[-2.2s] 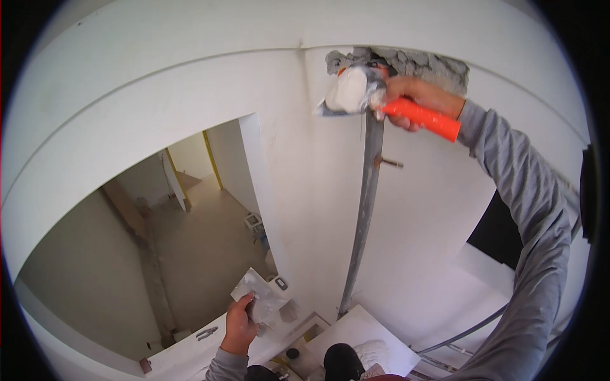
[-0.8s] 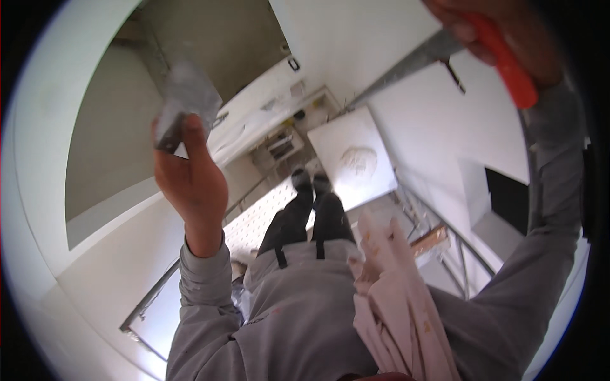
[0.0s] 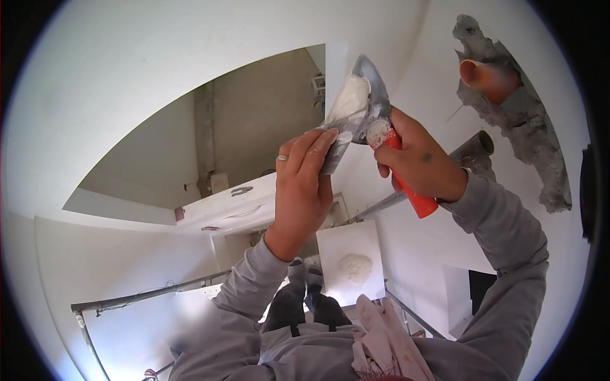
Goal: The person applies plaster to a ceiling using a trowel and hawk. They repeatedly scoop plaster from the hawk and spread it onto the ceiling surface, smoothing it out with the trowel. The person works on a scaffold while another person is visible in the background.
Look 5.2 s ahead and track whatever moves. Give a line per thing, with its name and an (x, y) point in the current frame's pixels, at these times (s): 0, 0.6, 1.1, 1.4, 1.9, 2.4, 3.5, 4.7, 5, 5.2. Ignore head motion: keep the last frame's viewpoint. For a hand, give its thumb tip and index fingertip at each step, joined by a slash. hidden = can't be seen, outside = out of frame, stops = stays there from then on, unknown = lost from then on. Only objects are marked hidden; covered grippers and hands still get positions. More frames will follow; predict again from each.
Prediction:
putty knife with orange handle: (379, 131) (394, 93) (383, 94) (378, 92) (369, 100) (377, 103) (343, 91) (374, 116) (355, 140) (359, 152)
flat rectangular steel scraper: (341, 138) (329, 162) (25, 233) hidden hidden hidden hidden hidden hidden hidden
left hand: (315, 160)/(329, 131) (320, 169)/(326, 154) (39, 244)/(38, 225) unknown
right hand: (380, 152)/(367, 127) (394, 113)/(388, 107) (390, 101)/(379, 93) (381, 93)/(378, 94) (368, 115)/(373, 107) (375, 120)/(379, 110) (372, 128)/(375, 117) (380, 145)/(375, 125) (371, 168)/(369, 156) (369, 178)/(373, 169)

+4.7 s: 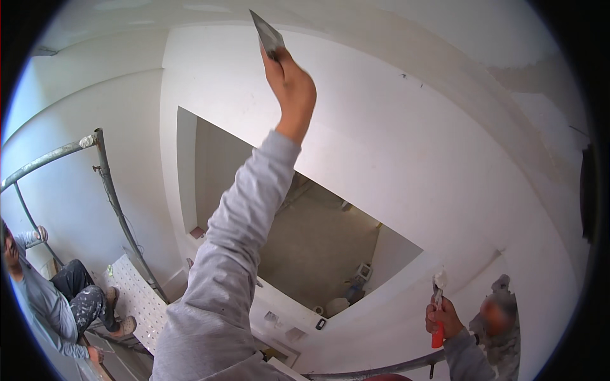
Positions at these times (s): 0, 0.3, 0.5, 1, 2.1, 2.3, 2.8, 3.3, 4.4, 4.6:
putty knife with orange handle: (438, 302) (419, 309) (416, 316) (424, 325) (434, 321) (442, 307) (433, 304) (430, 303) (452, 296) (448, 301)
flat rectangular steel scraper: (268, 36) (315, 25) (401, 54) (537, 172) (404, 283) (327, 140) (299, 16) (530, 143) (427, 236) (437, 245)
left hand: (284, 51)/(292, 58) (339, 41)/(320, 27) (425, 79)/(393, 50) (538, 195)/(533, 163) (372, 287)/(409, 277) (320, 167)/(326, 154) (328, 27)/(313, 10) (540, 181)/(524, 137) (417, 242)/(426, 228) (416, 261)/(430, 248)
right hand: (431, 317)/(435, 307) (415, 327)/(419, 321) (410, 332)/(414, 329) (415, 331)/(418, 328) (431, 340)/(429, 326) (433, 329)/(433, 314) (426, 319)/(429, 312) (424, 318)/(427, 314) (443, 305)/(442, 304) (441, 308)/(439, 307)

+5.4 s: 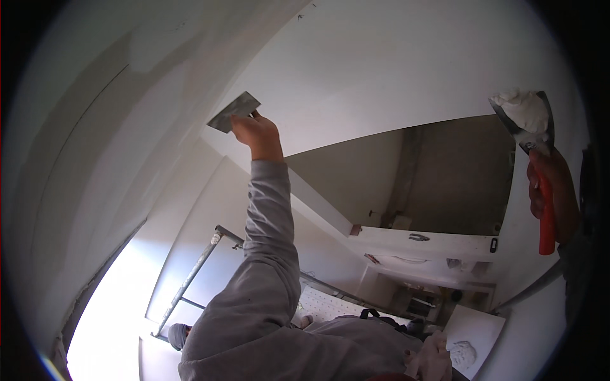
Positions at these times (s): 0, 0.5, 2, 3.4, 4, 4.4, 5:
putty knife with orange handle: (539, 150) (539, 152) (529, 180) hidden hidden hidden (413, 270)
flat rectangular steel scraper: (234, 111) (227, 77) (451, 189) (418, 200) (400, 218) (386, 219) (375, 203)
left hand: (236, 111)/(236, 104) (225, 71)/(226, 65) (433, 189)/(440, 180) (410, 195)/(413, 195) (387, 211)/(394, 211) (373, 210)/(382, 210) (362, 217)/(368, 198)
right hand: (538, 151)/(536, 158) (536, 157)/(533, 159) (521, 190)/(518, 184) unknown

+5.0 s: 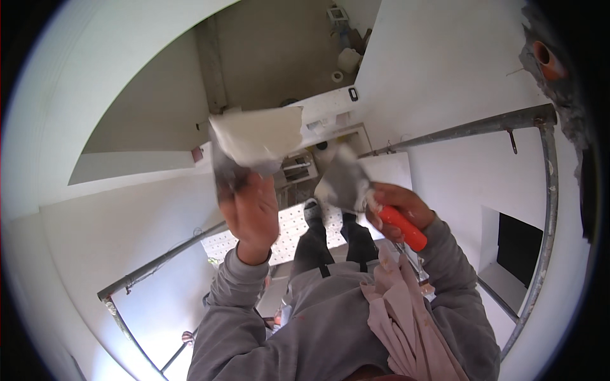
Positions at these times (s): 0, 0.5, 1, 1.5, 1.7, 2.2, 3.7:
putty knife with orange handle: (367, 200) (374, 179) (369, 171) (403, 136) (419, 128) (505, 81) (561, 103)
flat rectangular steel scraper: (253, 148) (315, 163) (288, 144) (287, 157) (342, 140) (392, 113) hidden
left hand: (247, 184)/(234, 148) (294, 191)/(309, 153) (276, 190)/(283, 166) (281, 179)/(278, 146) (312, 173)/(326, 130) (381, 133)/(386, 105) unknown
right hand: (382, 190)/(378, 206) (378, 172)/(355, 167) (375, 162)/(355, 151) (407, 149)/(393, 115) (420, 144)/(408, 97) (506, 101)/(492, 61) (551, 111)/(553, 93)

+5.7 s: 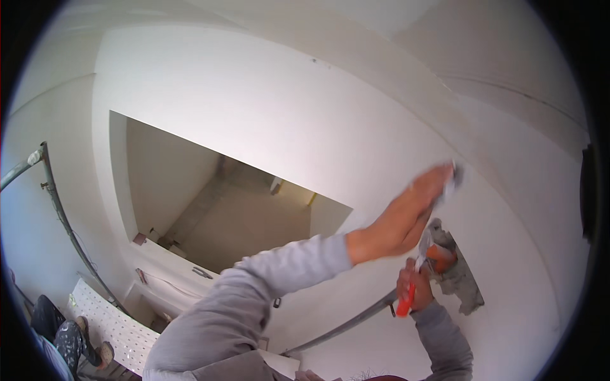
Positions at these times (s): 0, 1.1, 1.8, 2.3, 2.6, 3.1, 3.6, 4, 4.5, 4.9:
putty knife with orange handle: (417, 267) (396, 271) (393, 273) (389, 283) (388, 296) (385, 273) (379, 279) (390, 305) (382, 295) (377, 287)
flat rectangular steel scraper: (452, 181) (205, 13) (436, 108) (421, 250) (358, 268) (159, 9) (381, 63) (487, 150) (396, 276) (269, 178)
left hand: (427, 205)/(450, 171) (232, 23)/(204, 7) (449, 137)/(429, 104) (379, 261)/(418, 239) (332, 279)/(363, 266) (184, 17)/(180, 6) (407, 92)/(371, 52) (492, 173)/(480, 134) (357, 284)/(404, 274) (251, 196)/(255, 173)
right hand: (406, 272)/(411, 273) (385, 282)/(393, 277) (383, 275)/(389, 274) (382, 300)/(385, 291) (377, 318)/(383, 304) (380, 285)/(386, 280) (372, 288)/(377, 286) (373, 281)/(378, 278) (372, 313)/(377, 302) (373, 310)/(374, 302)

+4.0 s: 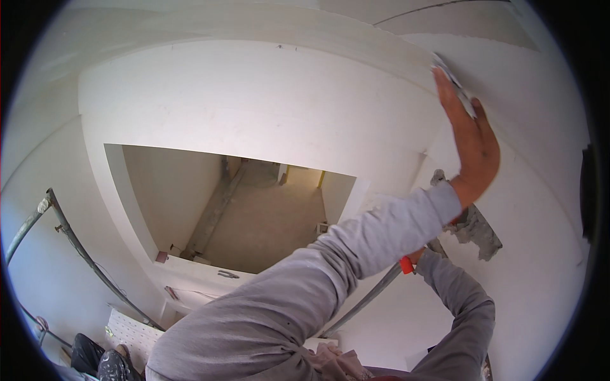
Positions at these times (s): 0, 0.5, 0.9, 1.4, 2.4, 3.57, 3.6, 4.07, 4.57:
putty knife with orange handle: (406, 262) (391, 251) (385, 244) (392, 234) (393, 229) (397, 235) (396, 234) (389, 236) (412, 266)
flat rectangular steel scraper: (452, 81) (390, 223) (257, 160) (191, 32) (401, 134) (149, 39) (160, 36) (365, 40) hidden
left hand: (466, 102)/(438, 67) (357, 239)/(396, 218) (244, 179)/(244, 159) (205, 28)/(193, 15) (396, 180)/(397, 148) (149, 29)/(148, 24) (162, 25)/(160, 20) (378, 65)/(363, 35) (464, 140)/(471, 119)
right hand: (385, 241)/(389, 237) (385, 270)/(388, 259) (385, 267)/(385, 258) (391, 252)/(392, 245) (392, 250)/(388, 242) (395, 251)/(402, 244) (395, 251)/(401, 244) (391, 256)/(390, 249) (391, 251)/(389, 249)

